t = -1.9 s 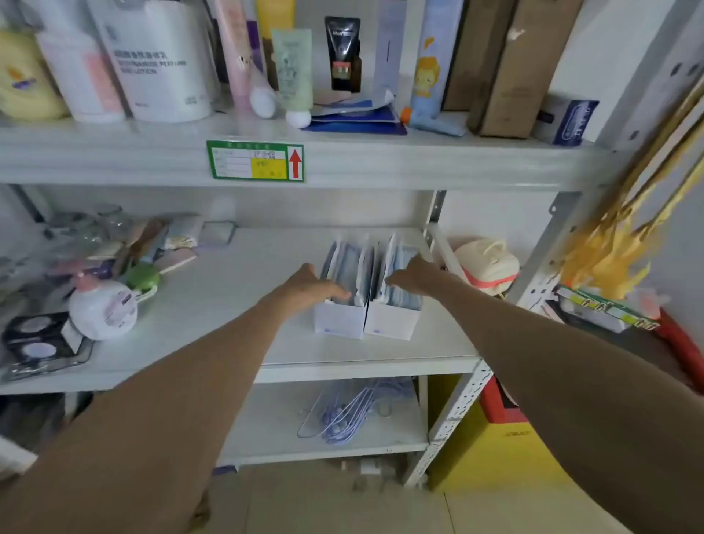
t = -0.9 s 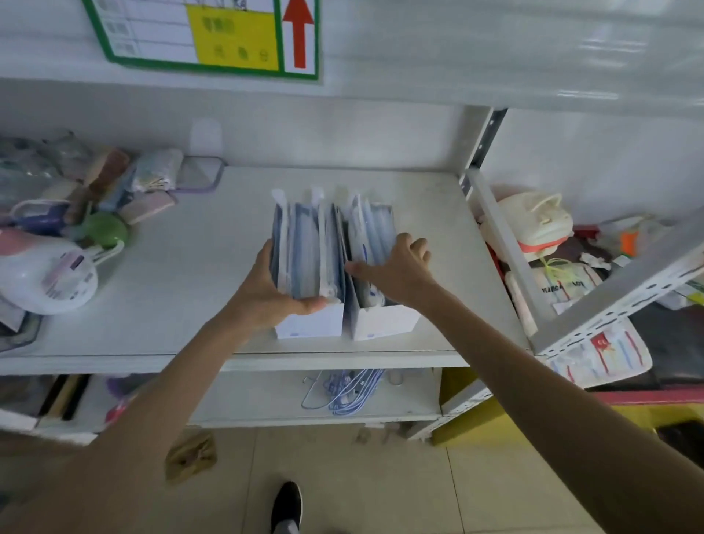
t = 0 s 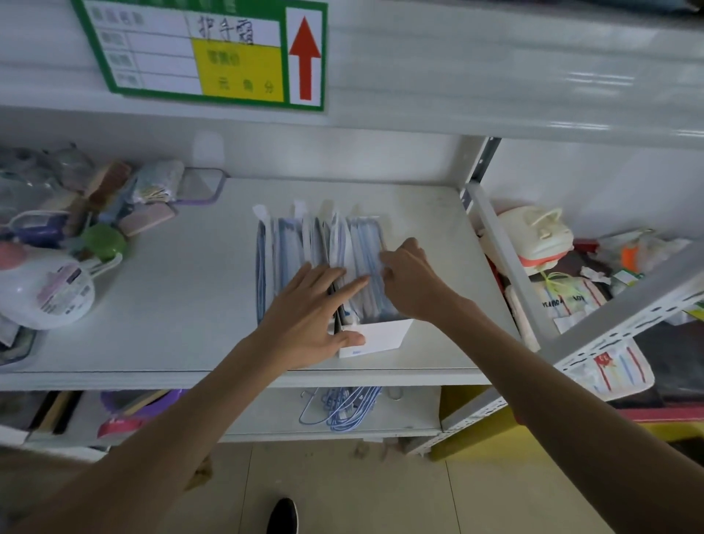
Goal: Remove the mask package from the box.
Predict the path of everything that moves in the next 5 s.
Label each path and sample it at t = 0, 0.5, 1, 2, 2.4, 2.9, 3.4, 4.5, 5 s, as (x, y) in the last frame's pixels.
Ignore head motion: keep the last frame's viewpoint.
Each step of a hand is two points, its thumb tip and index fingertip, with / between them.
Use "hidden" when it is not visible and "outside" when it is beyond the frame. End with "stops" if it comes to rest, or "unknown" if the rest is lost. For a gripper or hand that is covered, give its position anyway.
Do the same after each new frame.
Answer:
white cardboard mask box (bluish): (295, 295) (295, 295) (295, 295) (295, 295) (295, 295) (295, 295) (301, 297) (328, 277) (337, 290)
white cardboard mask box (cream inside): (371, 306) (374, 302) (372, 305) (365, 274) stops
white mask package with blue stripe: (342, 255) (342, 255) (351, 262) (168, 234) (179, 286) (192, 281) stops
bunch of clear-wrapped blue and white masks: (368, 264) (374, 271) (378, 273) (163, 274) (164, 319) (152, 303) stops
bunch of clear-wrapped blue masks: (292, 251) (292, 251) (292, 251) (292, 251) (292, 251) (288, 261) (297, 256) (347, 249) (326, 225)
left hand: (366, 336)/(363, 271) (369, 341)/(335, 248) (370, 332)/(333, 255) (117, 218)/(162, 227) (166, 298)/(173, 313) (165, 279)/(134, 263) (317, 326)/(289, 281) (348, 311)/(319, 270) (354, 317)/(327, 285)
right hand: (392, 273)/(387, 277) (368, 253)/(383, 264) (342, 276)/(380, 256) (170, 240)/(188, 241) (185, 295)/(200, 288) (261, 263)/(307, 252) (274, 276)/(330, 221) (322, 255)/(367, 220) unknown

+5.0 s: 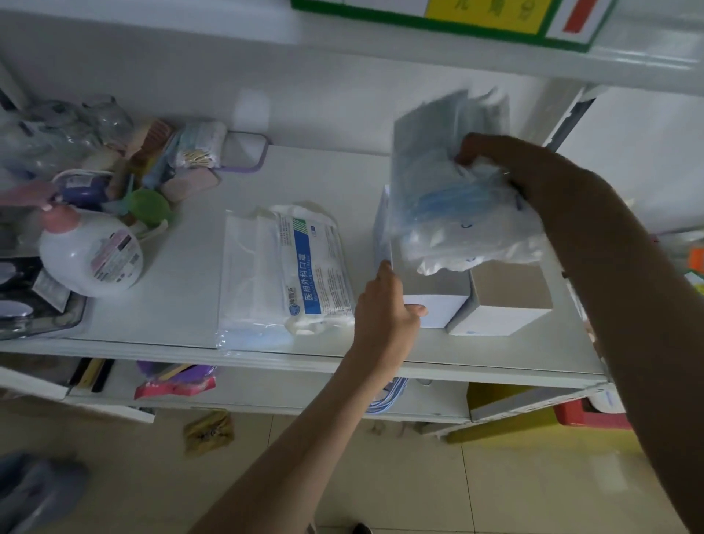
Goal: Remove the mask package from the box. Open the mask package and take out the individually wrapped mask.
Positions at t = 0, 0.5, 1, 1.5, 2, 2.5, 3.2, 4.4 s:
white cardboard mask box (bluish): (424, 281) (427, 261) (427, 261) (427, 261) (427, 261) (427, 261) (419, 253) (453, 244)
white cardboard mask box (cream inside): (500, 286) (500, 286) (500, 286) (500, 286) (500, 286) (500, 286) (492, 262) (525, 257)
white mask package with blue stripe: (311, 268) (310, 270) (299, 276) (253, 272) (253, 272) (263, 256) (282, 252) (315, 208)
bunch of clear-wrapped blue and white masks: (253, 281) (236, 283) (230, 280) (206, 267) (210, 264) (231, 265) (233, 279) (247, 287)
bunch of clear-wrapped blue masks: (406, 206) (392, 161) (371, 198) (299, 273) (314, 273) (322, 290) stops
left hand: (422, 309)/(391, 270) (310, 287)/(254, 269) (267, 281)/(260, 267) (235, 289)/(193, 268) (252, 275)/(203, 271) (249, 264)/(229, 270) (283, 260)/(250, 261) (254, 278)/(234, 249)

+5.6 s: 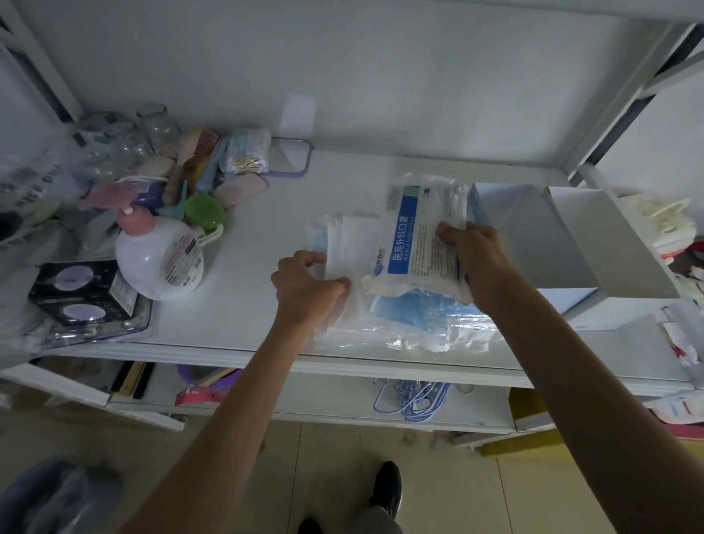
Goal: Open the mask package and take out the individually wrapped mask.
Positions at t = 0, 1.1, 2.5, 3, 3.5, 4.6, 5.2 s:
white mask package with blue stripe: (420, 237) (366, 237) (360, 249) (356, 229) (351, 226) (383, 237) (367, 181)
white mask package with blue stripe: hidden hidden (446, 267) (451, 208) (371, 219) (399, 234) (370, 176)
white mask package with blue stripe: hidden hidden hidden hidden hidden (465, 197) (370, 169)
bunch of clear-wrapped blue and white masks: (352, 281) (386, 311) stops
left hand: (349, 279)/(324, 259) (349, 221)/(366, 230) (356, 221)/(354, 234) (346, 204)/(349, 208) (352, 202)/(354, 202) (386, 196)/(389, 208) (367, 154)/(373, 158)
right hand: (440, 228)/(430, 230) (506, 286)/(510, 326) (456, 294)/(486, 304) (479, 241)/(473, 233) (497, 269)/(483, 260) (551, 208)/(526, 206) (410, 200)/(400, 198)

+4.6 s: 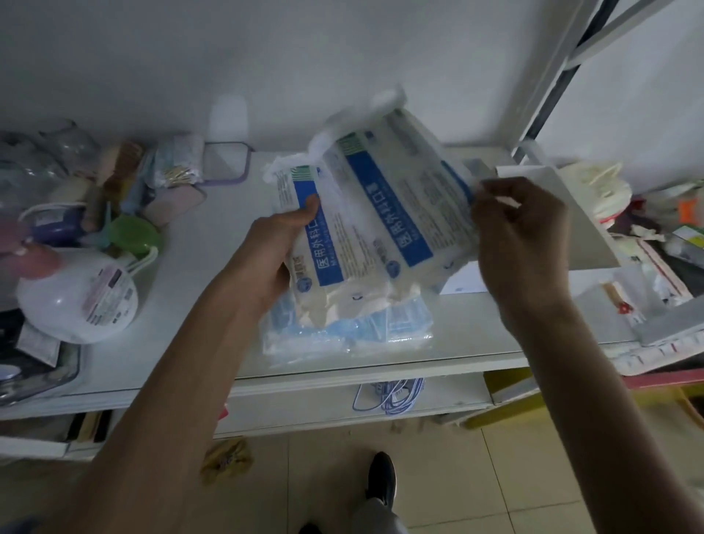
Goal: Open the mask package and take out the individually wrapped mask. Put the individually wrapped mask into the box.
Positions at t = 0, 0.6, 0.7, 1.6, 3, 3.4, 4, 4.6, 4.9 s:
white mask package with blue stripe: (324, 242) (298, 184) (305, 168) (320, 176) stops
white mask package with blue stripe: (341, 237) (299, 179) (306, 164) (317, 172) stops
white mask package with blue stripe: (398, 193) (299, 171) (306, 157) (320, 168) stops
bunch of clear-wrapped blue and white masks: (319, 328) (319, 328) (319, 328) (283, 286) hidden hidden (486, 184) (505, 186) (496, 191)
bunch of clear-wrapped blue masks: (396, 317) (396, 317) (396, 317) (378, 281) hidden (577, 192) (591, 177) (559, 208) (561, 205)
left hand: (320, 199)/(328, 210) (294, 156)/(303, 159) (295, 147)/(295, 155) (317, 268)/(255, 266) unknown
right hand: (484, 195)/(461, 195) (344, 201)/(338, 198) (347, 181)/(337, 172) (349, 197)/(358, 202) unknown

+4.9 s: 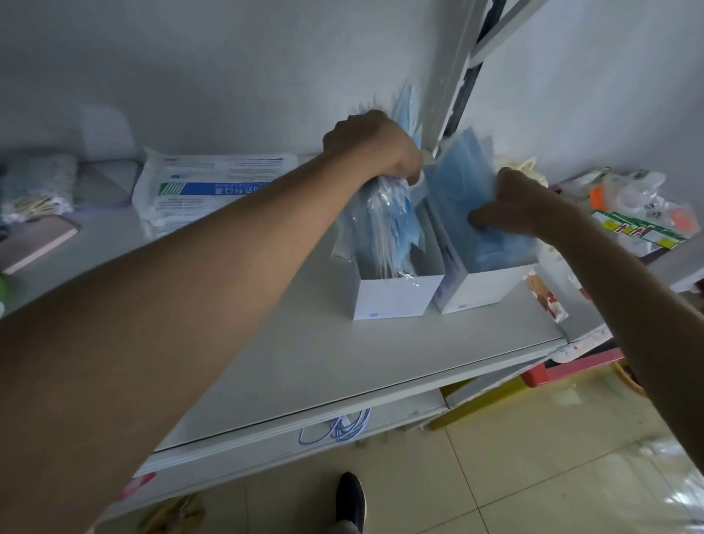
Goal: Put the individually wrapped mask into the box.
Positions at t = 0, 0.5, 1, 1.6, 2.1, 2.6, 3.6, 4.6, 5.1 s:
white cardboard mask box (bluish): (396, 266) (386, 271) (332, 290) (333, 291) (315, 293) (314, 293) (304, 302) stops
bunch of clear-wrapped blue and white masks: (385, 204) (344, 193) (340, 216) (325, 215) (315, 220) (316, 232) (321, 242) (302, 263) (304, 262)
left hand: (415, 175)/(377, 137) (374, 180)/(338, 162) (373, 197)/(344, 157) (343, 181)/(322, 185) (330, 197)/(288, 169) (345, 222)/(295, 185) (341, 194)/(327, 208) (309, 244)/(282, 252) (287, 242)/(269, 263)
right hand: (465, 223)/(489, 206) (400, 248)/(406, 228) (352, 273)/(346, 231) (355, 239)/(360, 210) (355, 233)/(360, 206) (343, 237)/(344, 225) (326, 211)/(337, 237) (307, 251)/(331, 247) (351, 267)/(356, 274)

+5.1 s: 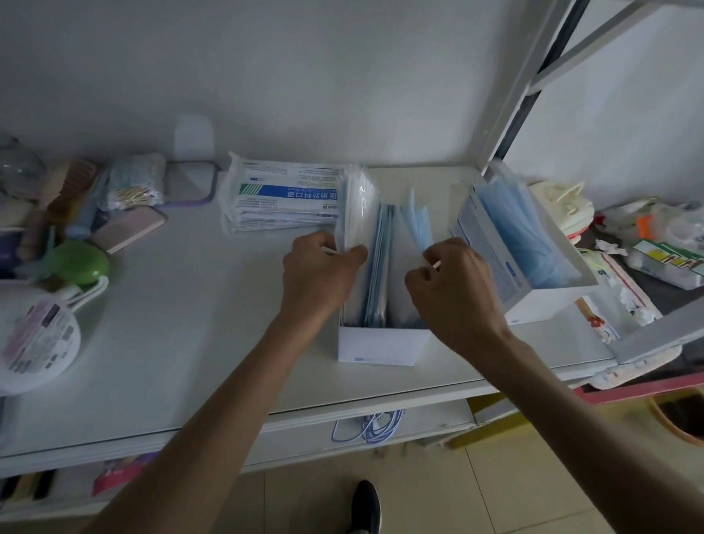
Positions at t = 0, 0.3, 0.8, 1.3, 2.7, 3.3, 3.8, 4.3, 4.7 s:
bunch of clear-wrapped blue and white masks: (380, 262) (383, 262) (386, 260) (379, 259) (374, 263) (370, 260) (371, 260) (367, 259) (365, 258)
left hand: (366, 243)/(347, 261) (369, 251)/(336, 226) (389, 304)/(363, 287) (366, 296)/(363, 277) (350, 296)/(357, 276) (350, 294)/(355, 274) (348, 294)/(354, 275) (353, 294)/(354, 275) (344, 294)/(352, 273)
right hand: (423, 270)/(425, 277) (388, 272)/(405, 289) (406, 276)/(407, 265) (390, 248)/(412, 276) (394, 242)/(392, 246) (376, 227)/(377, 240) (412, 240)/(405, 229) (359, 269)/(391, 268) (383, 269)/(388, 263)

